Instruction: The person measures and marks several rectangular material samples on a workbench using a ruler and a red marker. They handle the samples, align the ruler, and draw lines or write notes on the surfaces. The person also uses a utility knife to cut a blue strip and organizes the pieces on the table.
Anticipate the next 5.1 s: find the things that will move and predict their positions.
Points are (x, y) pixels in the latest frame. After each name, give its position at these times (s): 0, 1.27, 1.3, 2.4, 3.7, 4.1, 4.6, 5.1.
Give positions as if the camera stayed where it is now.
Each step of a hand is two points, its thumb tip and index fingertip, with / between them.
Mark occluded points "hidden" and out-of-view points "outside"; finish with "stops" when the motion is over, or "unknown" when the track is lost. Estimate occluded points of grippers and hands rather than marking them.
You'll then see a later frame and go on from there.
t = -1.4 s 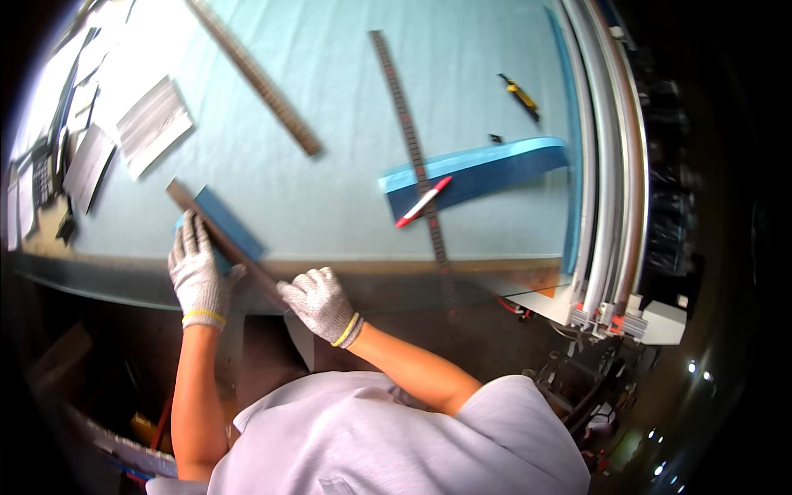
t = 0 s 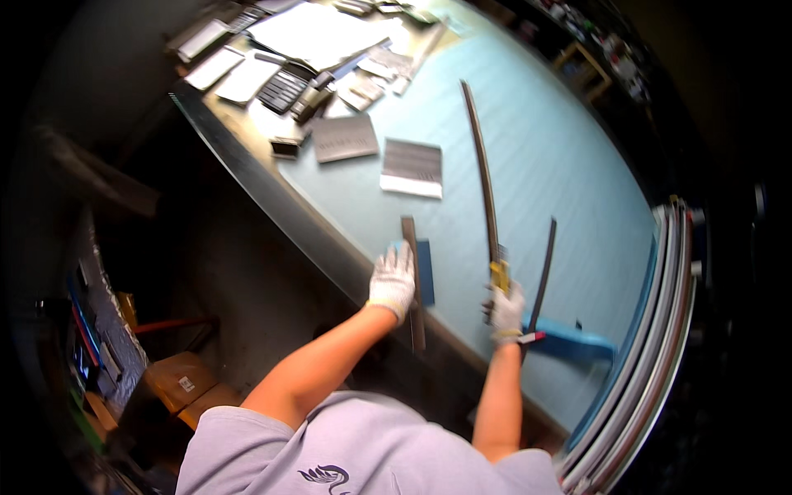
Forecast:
short steel ruler: (413, 282) (401, 285) (401, 285) (405, 284) (540, 286) stops
yellow and black utility knife: (499, 275) (429, 315) (429, 319) (500, 318) stops
two-tone blue film rectangle: (398, 266) (388, 249) (388, 249) (388, 246) (400, 279) (403, 276) (446, 246) (446, 246)
narrow dark film strip: (426, 272) (426, 272) (426, 272) (429, 258) (464, 262) (443, 322) (426, 342) (407, 277)
gray sample card marked 1253: (411, 168) (411, 168) (411, 168) (411, 168) (396, 183) (397, 194) (394, 186) (376, 204)
left hand: (409, 306)/(407, 251) (401, 304)/(401, 248) (401, 304)/(400, 248) (403, 305)/(402, 246) (362, 227)/(374, 198) (372, 304)/(401, 282) (376, 229)/(388, 195) (367, 294)/(402, 274)
right hand: (497, 285)/(499, 278) (420, 340)/(429, 308) (420, 345)/(430, 313) (422, 291)/(439, 267) (489, 287)/(505, 276) (414, 341)/(442, 330) (434, 361)/(437, 350) (462, 300)/(471, 285)

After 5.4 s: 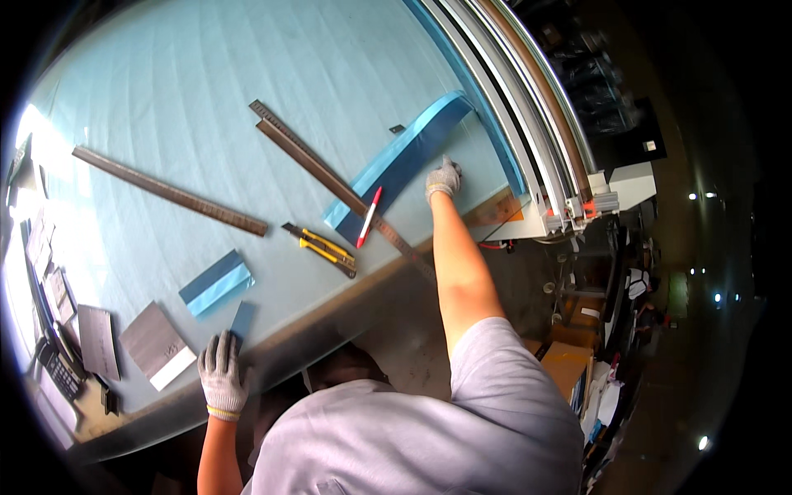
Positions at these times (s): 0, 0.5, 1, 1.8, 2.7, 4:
long blue film strip: (397, 163) (378, 141) (375, 149) stops
small blade segment: hidden hidden hidden (270, 338) (240, 342) (243, 339)
left hand: (245, 373)/(232, 337) (242, 383)/(227, 346) (240, 368)/(228, 335) (254, 369)/(242, 342) (251, 369)/(239, 342) (141, 420)/(135, 413)
right hand: (437, 169)/(442, 157) (406, 163)/(409, 150) (458, 232)/(471, 238) (285, 321)/(280, 310) (256, 325)/(254, 318) (262, 320)/(259, 314)

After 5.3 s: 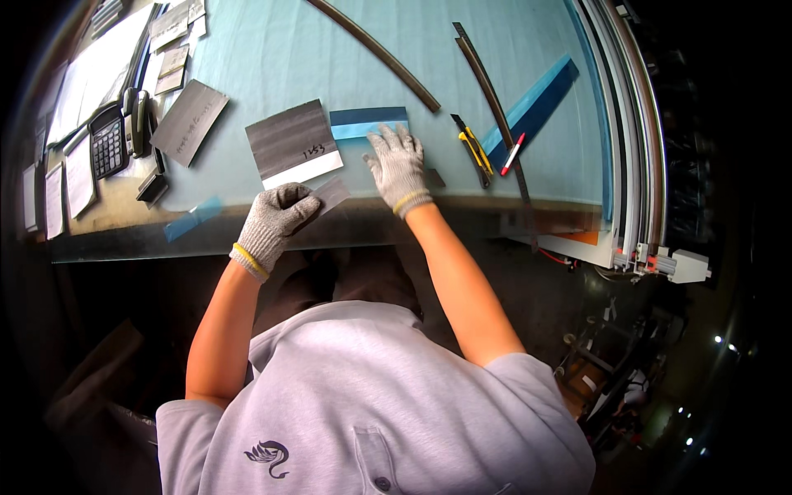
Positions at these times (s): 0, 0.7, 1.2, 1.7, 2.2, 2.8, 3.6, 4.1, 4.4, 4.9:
narrow dark film strip: (322, 200) (334, 231) (333, 239) (333, 230) (334, 229) (338, 214) (314, 204) (311, 178) stops
left hand: (315, 200)/(316, 201) (329, 224)/(329, 230) (331, 236)/(325, 243) (327, 227)/(322, 232) (328, 223)/(325, 230) (324, 221)/(319, 216) (302, 207)/(297, 191) (303, 175)/(293, 179) stops
right hand: (366, 158)/(372, 133) (357, 214)/(337, 215) (347, 210)/(330, 225) (342, 203)/(331, 217) (341, 208)/(332, 218) (329, 208)/(321, 206) (339, 192)/(338, 192) (343, 153)/(324, 144) stops

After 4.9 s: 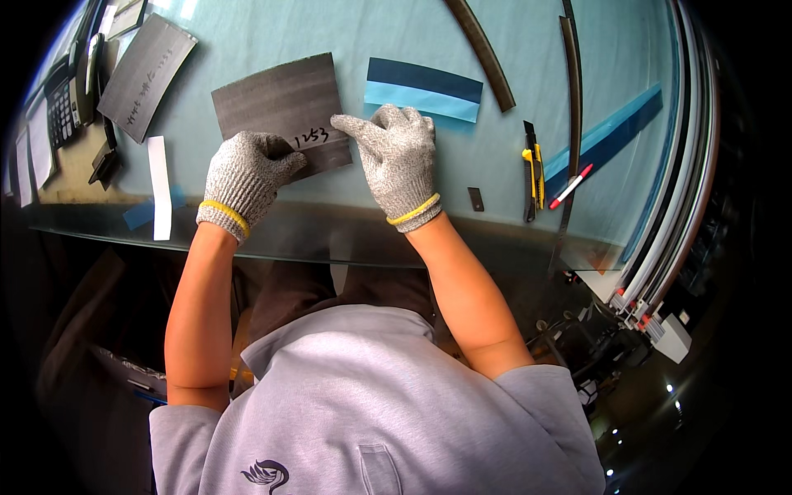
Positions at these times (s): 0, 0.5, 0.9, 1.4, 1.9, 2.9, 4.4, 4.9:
narrow dark film strip: (312, 160) (293, 163) (284, 164) (269, 170) (266, 172) (268, 179) (160, 126) (160, 126)
gray sample card marked 1253: (281, 114) (278, 119) (278, 120) (281, 123) (279, 122) (276, 124) (219, 54) (219, 54)
gray sample card with scribbled-out writing: hidden hidden hidden hidden hidden hidden outside (252, 117)
small gray sample card marked 453: hidden hidden hidden hidden hidden hidden outside (273, 166)
left hand: (298, 153)/(285, 160) (258, 171)/(243, 175) (254, 165)/(239, 172) (255, 165)/(240, 172) (294, 220)/(259, 163) (278, 216)/(246, 166) outside (288, 206)/(293, 150)
right hand: (356, 136)/(337, 121) (341, 143)/(339, 120) (345, 145)/(340, 121) (297, 192)/(283, 159) (317, 190)/(302, 152) (345, 185)/(341, 138) (329, 164)/(331, 112) (390, 117)/(423, 80)

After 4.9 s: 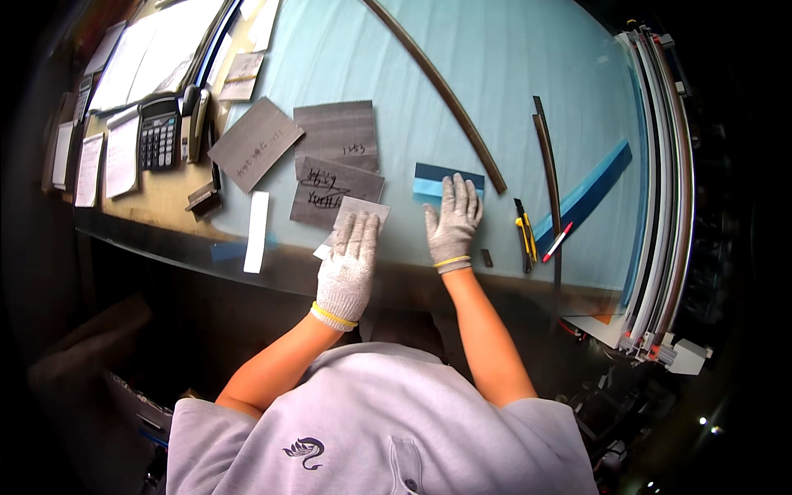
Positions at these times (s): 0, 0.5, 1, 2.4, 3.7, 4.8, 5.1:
two-tone blue film rectangle: (448, 183) (458, 255) (426, 293) (430, 333) (448, 286) (405, 299) (401, 298)
small gray sample card marked 453: (353, 229) (420, 214) stops
wide white backing sheet: hidden hidden hidden hidden (316, 253) (253, 221) (253, 221)
left hand: (361, 258)/(372, 218) (458, 250)/(454, 204) (411, 275)/(407, 265) (428, 311)/(415, 304) (277, 263)/(274, 253) (404, 279)/(396, 274) (396, 277)/(387, 273)
right hand: (426, 204)/(448, 178) (415, 300)/(432, 267) (423, 312)/(416, 296) (443, 307)/(431, 305) (481, 279)/(482, 276) (425, 280)/(425, 277) (418, 279)/(419, 276)

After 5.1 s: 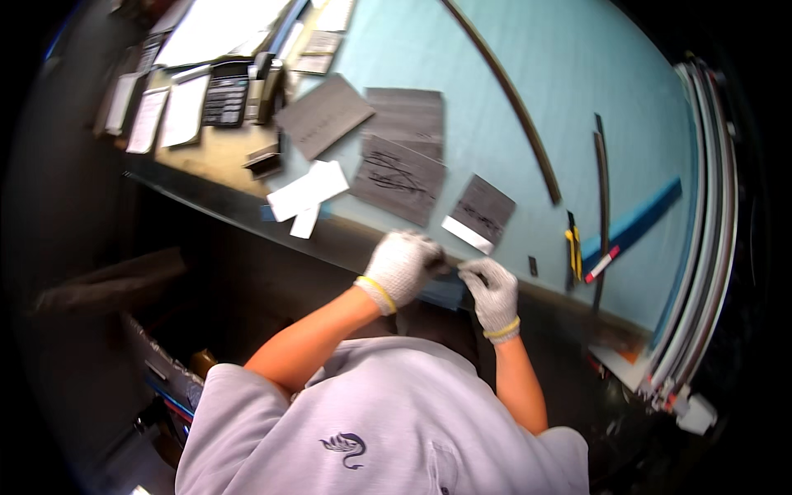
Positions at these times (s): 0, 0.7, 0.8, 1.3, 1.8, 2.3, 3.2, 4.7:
two-tone blue film rectangle: (443, 287) (445, 260) (454, 258) (452, 254) (452, 255) (453, 256) (443, 251) (440, 245)
left hand: (441, 268)/(433, 262) (450, 246)/(443, 240) (459, 244)/(450, 239) (461, 243)/(460, 240) (460, 243)/(457, 238) (443, 245)/(429, 234) (439, 230)/(420, 225) (422, 256)/(438, 226)
right hand: (463, 274)/(464, 271) (482, 247)/(489, 230) (481, 247)/(488, 231) (492, 248)/(484, 230) (490, 246)/(484, 231) (475, 251)/(485, 232) (461, 257)/(467, 235) (440, 263)/(453, 234)

